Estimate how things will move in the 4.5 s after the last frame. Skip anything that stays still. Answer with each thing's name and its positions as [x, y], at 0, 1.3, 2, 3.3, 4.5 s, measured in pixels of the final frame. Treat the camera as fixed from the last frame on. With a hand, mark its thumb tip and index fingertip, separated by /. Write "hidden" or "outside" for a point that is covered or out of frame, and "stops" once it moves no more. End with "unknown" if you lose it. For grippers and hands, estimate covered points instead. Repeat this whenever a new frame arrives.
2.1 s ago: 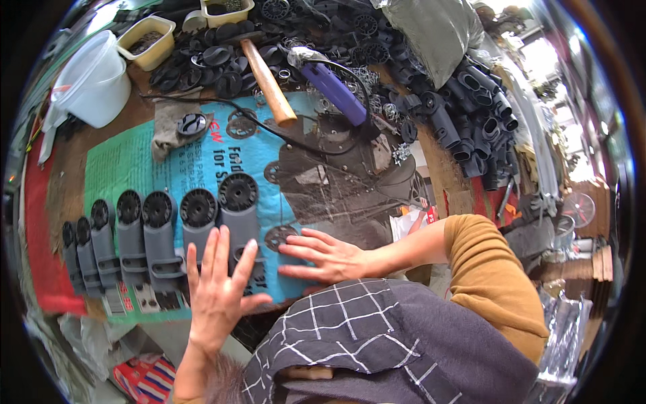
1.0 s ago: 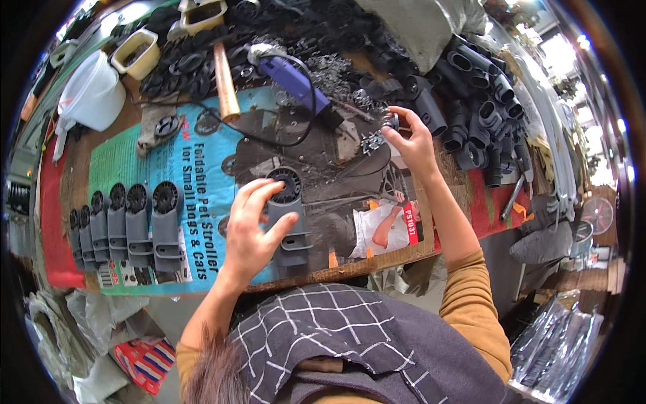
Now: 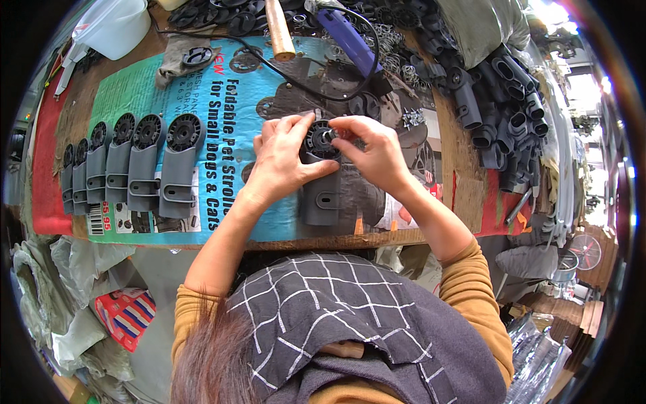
gray plastic hinge arm with round toothed head: [321, 179] [324, 185] [324, 185] [324, 193] [331, 204]
dark plastic hinge half with tube socket: hidden hidden [350, 130] [321, 154] [337, 186]
small metal coil spring: [328, 136] [401, 106] hidden hidden hidden
left hand: [332, 167]/[309, 112] [401, 237]/[423, 255] [344, 161]/[323, 115] [311, 174]/[301, 149] [348, 224]/[320, 173]
right hand: [336, 140]/[336, 122] [447, 61]/[455, 67] [366, 155]/[367, 121] [333, 171]/[323, 145] [339, 222]/[338, 186]

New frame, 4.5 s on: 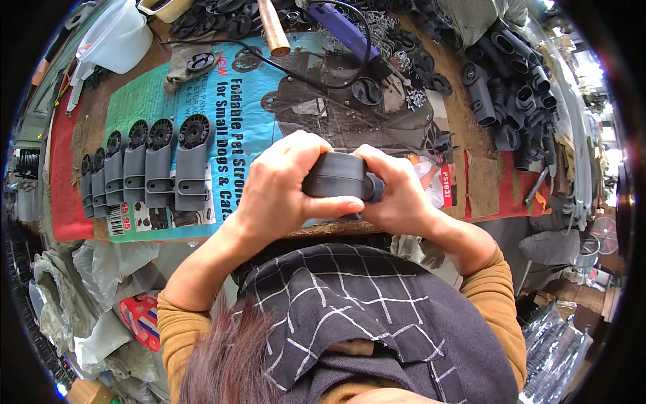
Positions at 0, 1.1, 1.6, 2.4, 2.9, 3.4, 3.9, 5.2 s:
gray plastic hinge arm with round toothed head: [336, 186] [327, 188] [317, 187] [316, 191] [320, 189] stops
dark plastic hinge half with tube socket: [341, 169] [313, 153] [316, 152] [312, 152] [313, 153] [308, 156] [312, 151] [315, 151]
left hand: [353, 204]/[322, 157] [333, 163]/[316, 129] [336, 164]/[311, 128] [336, 161]/[311, 127] [336, 164]/[308, 129] [331, 162]/[317, 136] [335, 158]/[318, 132] [332, 154]/[322, 147]
right hand: [347, 205]/[343, 169] [320, 144]/[318, 141] [344, 55]/[348, 55] [322, 137]/[325, 135] [324, 131]/[324, 128] [359, 122]/[359, 122] [405, 112]/[411, 112] [343, 45]/[357, 29]

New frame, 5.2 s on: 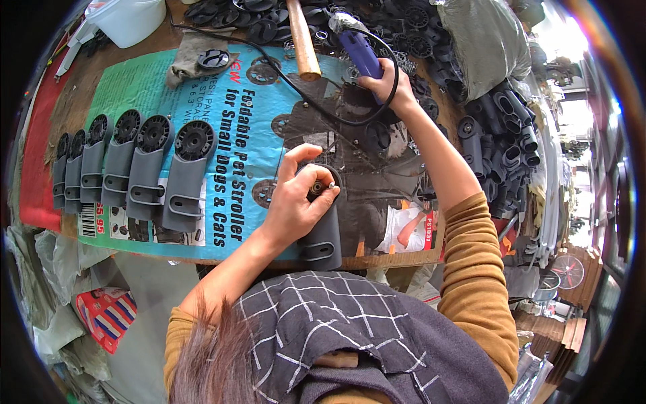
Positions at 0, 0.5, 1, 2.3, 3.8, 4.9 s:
gray plastic hinge arm with round toothed head: [322, 222] [326, 225] [328, 225] [338, 226] [324, 176] [466, 162]
gray plastic hinge arm with round toothed head: [187, 175] [187, 175] [187, 175] [187, 175] [187, 175] [319, 204]
purple electric screwdriver: [363, 58] [449, 145] [453, 175] [412, 210] [412, 79] [412, 79]
dark plastic hinge half with tube socket: [319, 186] [323, 185] [324, 180] [340, 178] [310, 140] [465, 134]
left hand: [335, 192]/[327, 183] [337, 191]/[329, 183] [337, 192]/[330, 183] [333, 189]/[330, 153] [323, 143]/[319, 124] [330, 201]/[303, 148]
right hand: [359, 78]/[374, 63] [431, 137]/[451, 117] [518, 190]/[473, 120] [436, 292]/[422, 152] [358, 164]/[388, 114] [363, 85]/[373, 84]

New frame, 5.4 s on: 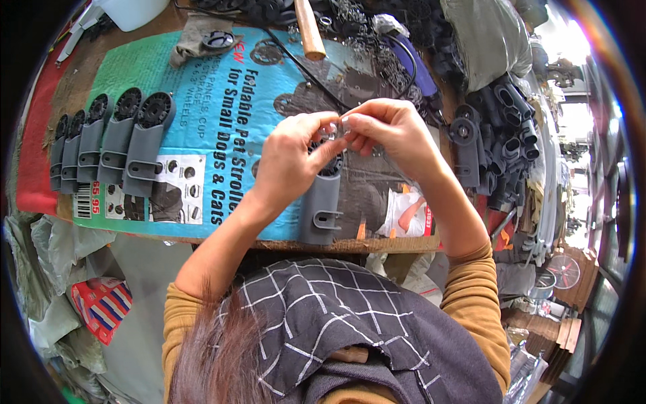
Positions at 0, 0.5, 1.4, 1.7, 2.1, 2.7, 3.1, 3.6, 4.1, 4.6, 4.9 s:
gray plastic hinge arm with round toothed head: [323, 192] [320, 197] [318, 195] [327, 203] [327, 203] [317, 204] [319, 203] [322, 206] [342, 202] [348, 175] [317, 180]
dark plastic hinge half with tube socket: hidden hidden [438, 68] [383, 94] [352, 146] [321, 158] [320, 162] [313, 167] [347, 179] [328, 181] [314, 167]
small metal coil spring: [336, 129] [324, 156] [308, 162] hidden hidden hidden hidden hidden hidden hidden hidden
left hand: [341, 148]/[329, 120] [331, 188]/[314, 131] [312, 192]/[295, 140] [364, 113]/[346, 88] [326, 137]/[320, 125] [319, 188]/[299, 139] [312, 180]/[303, 152] [307, 188]/[301, 153] [363, 180]/[339, 166] [312, 198]/[324, 140] [334, 186]/[297, 139]
right hand: [351, 115]/[347, 117] [332, 163]/[330, 148] [436, 67]/[445, 71] [388, 117]/[411, 108] [364, 166]/[369, 136] [328, 169]/[328, 142] [328, 178]/[324, 152] [319, 191]/[317, 158] [340, 210]/[364, 159] [339, 191]/[345, 166] [316, 195]/[319, 174]

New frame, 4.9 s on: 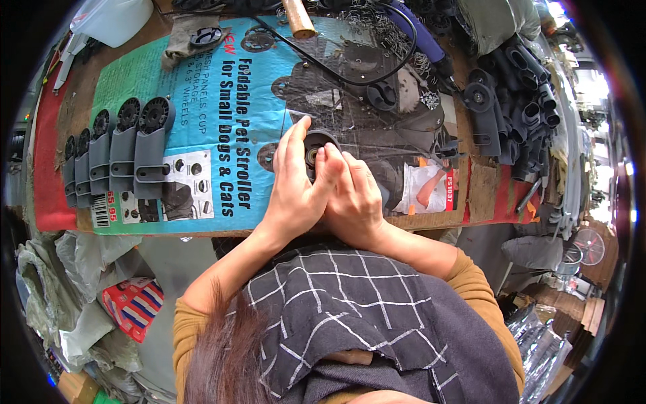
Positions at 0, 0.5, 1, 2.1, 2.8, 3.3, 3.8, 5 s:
gray plastic hinge arm with round toothed head: [323, 162] [333, 191] [333, 188] [342, 181] [343, 185] [341, 183] [341, 186] [338, 190]
purple electric screwdriver: [417, 33] [417, 33] [417, 33] [417, 33] [417, 33] [404, 22] [464, 94] [474, 154]
dark plastic hinge half with tube socket: [320, 148] [319, 153] [326, 153] [336, 144] [336, 148] [338, 142] stops
left hand: [342, 166]/[300, 121] [340, 167]/[326, 131] [344, 165]/[332, 131] [359, 154]/[335, 120] [354, 152]/[346, 136] [356, 152]/[345, 146] [356, 151]/[345, 146] [357, 152]/[349, 139]
right hand: [326, 177]/[327, 154] [335, 138]/[332, 142] [386, 58]/[389, 57] [404, 64]/[404, 60] [359, 148]/[359, 146] [410, 41]/[420, 21] [437, 101]/[440, 78] [519, 243]/[479, 83]

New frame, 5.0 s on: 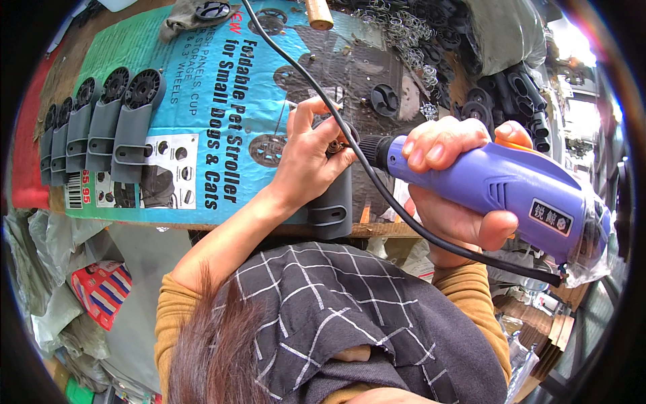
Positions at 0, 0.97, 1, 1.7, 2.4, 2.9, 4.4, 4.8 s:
gray plastic hinge arm with round toothed head: [331, 192] [334, 194] [334, 194] [332, 183] [516, 124] hidden hidden hidden
gray plastic hinge arm with round toothed head: [134, 125] [134, 125] [134, 125] [134, 125] [134, 125] [271, 165] [325, 168] [325, 169]
purple electric screwdriver: [495, 184] [454, 141] [453, 140] [379, 9] [389, 25] stops
dark plastic hinge half with tube socket: [334, 139] [344, 141] [344, 140] [340, 139] [520, 112] hidden hidden hidden
left hand: [353, 154]/[348, 140] [346, 150]/[346, 121] [344, 149]/[347, 121] [344, 136]/[342, 117] [188, 80]/[170, 46] [277, 142]/[269, 84] [336, 172]/[314, 115] [338, 176]/[317, 119]
right hand: [520, 268]/[507, 116] [470, 252]/[449, 87] [468, 250]/[446, 84] [373, 20]/[401, 11] [503, 128]/[523, 124] [453, 66]/[455, 64] [361, 4]/outside outside

